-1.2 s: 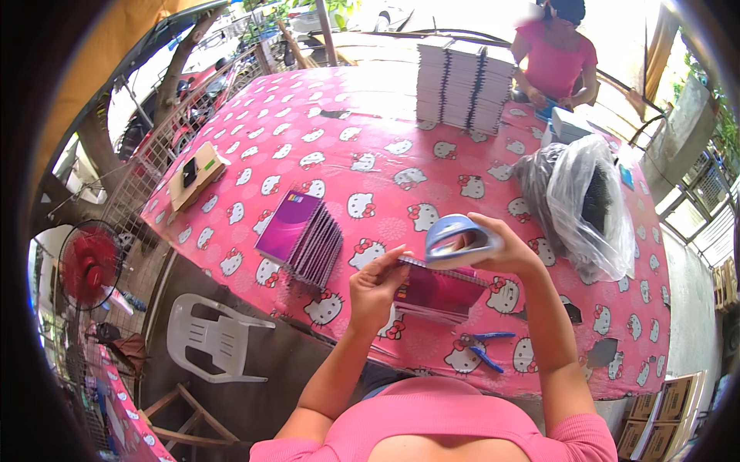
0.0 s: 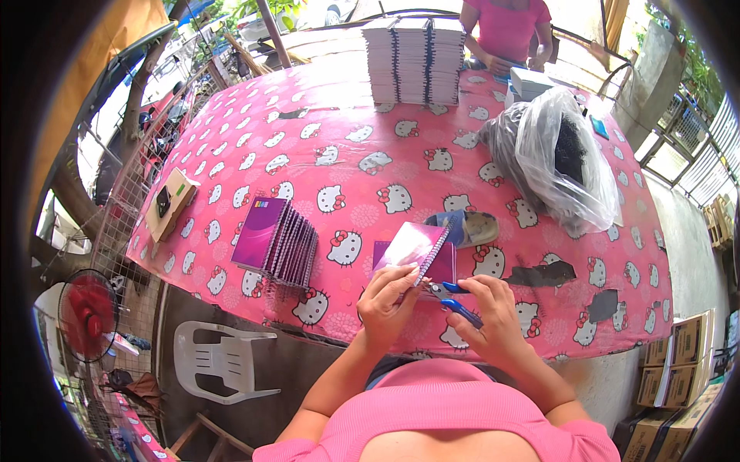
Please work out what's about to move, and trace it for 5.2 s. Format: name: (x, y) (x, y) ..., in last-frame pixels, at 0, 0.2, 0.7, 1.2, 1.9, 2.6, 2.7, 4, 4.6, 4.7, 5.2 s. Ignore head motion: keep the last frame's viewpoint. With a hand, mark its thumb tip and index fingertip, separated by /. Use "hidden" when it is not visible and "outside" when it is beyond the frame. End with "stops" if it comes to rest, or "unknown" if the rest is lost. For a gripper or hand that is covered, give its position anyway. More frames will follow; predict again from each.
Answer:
blue slide slipper: (462, 229) (462, 229) (462, 229) (462, 229) (462, 229) (462, 229) (462, 229) (509, 236) (445, 212) (426, 217) (464, 232)
blue-handled pliers: (446, 296) (443, 294) (467, 316) stops
purple spiral notebook: (412, 253) (411, 250) (251, 226) stops
purple spiral notebook: (444, 266) (444, 266) (444, 266) (443, 255) (434, 264) (433, 264) (433, 267) (431, 266) (426, 271) (427, 270) (408, 243)
left hand: (419, 282)/(416, 270) (414, 280)/(415, 269) (220, 236)/(221, 244) (233, 239)/(209, 238) (440, 259)/(437, 250) (433, 263)/(428, 252) (432, 263)/(427, 252) (447, 267)/(432, 242) (398, 260)/(385, 238) (394, 261)/(385, 238) (422, 284)/(421, 276)
right hand: (452, 317)/(461, 281) (450, 307)/(448, 294) (481, 317)/(487, 294) (465, 250)/(471, 242) (493, 266)/(490, 246) (456, 267)/(457, 251) (456, 263)/(460, 250) (490, 239)/(491, 223) (454, 231)/(452, 215) (451, 226)/(446, 207) (472, 327)/(477, 299)

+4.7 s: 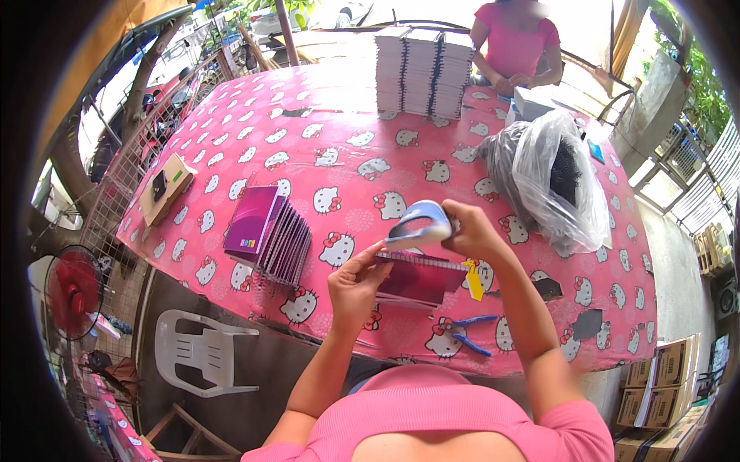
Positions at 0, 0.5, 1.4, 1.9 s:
blue slide slipper: (421, 226) (456, 245) stops
blue-handled pliers: (465, 331) (457, 329) (432, 334) (481, 323)
purple spiral notebook: (419, 278) (403, 249) (412, 274) (236, 224)
left hand: (387, 267)/(379, 243) (414, 291)/(414, 282) (413, 304)/(417, 298) (379, 308)/(368, 291)
right hand: (444, 238)/(441, 218) (457, 337)/(463, 311) (446, 333)/(435, 324) (385, 307)/(354, 284)

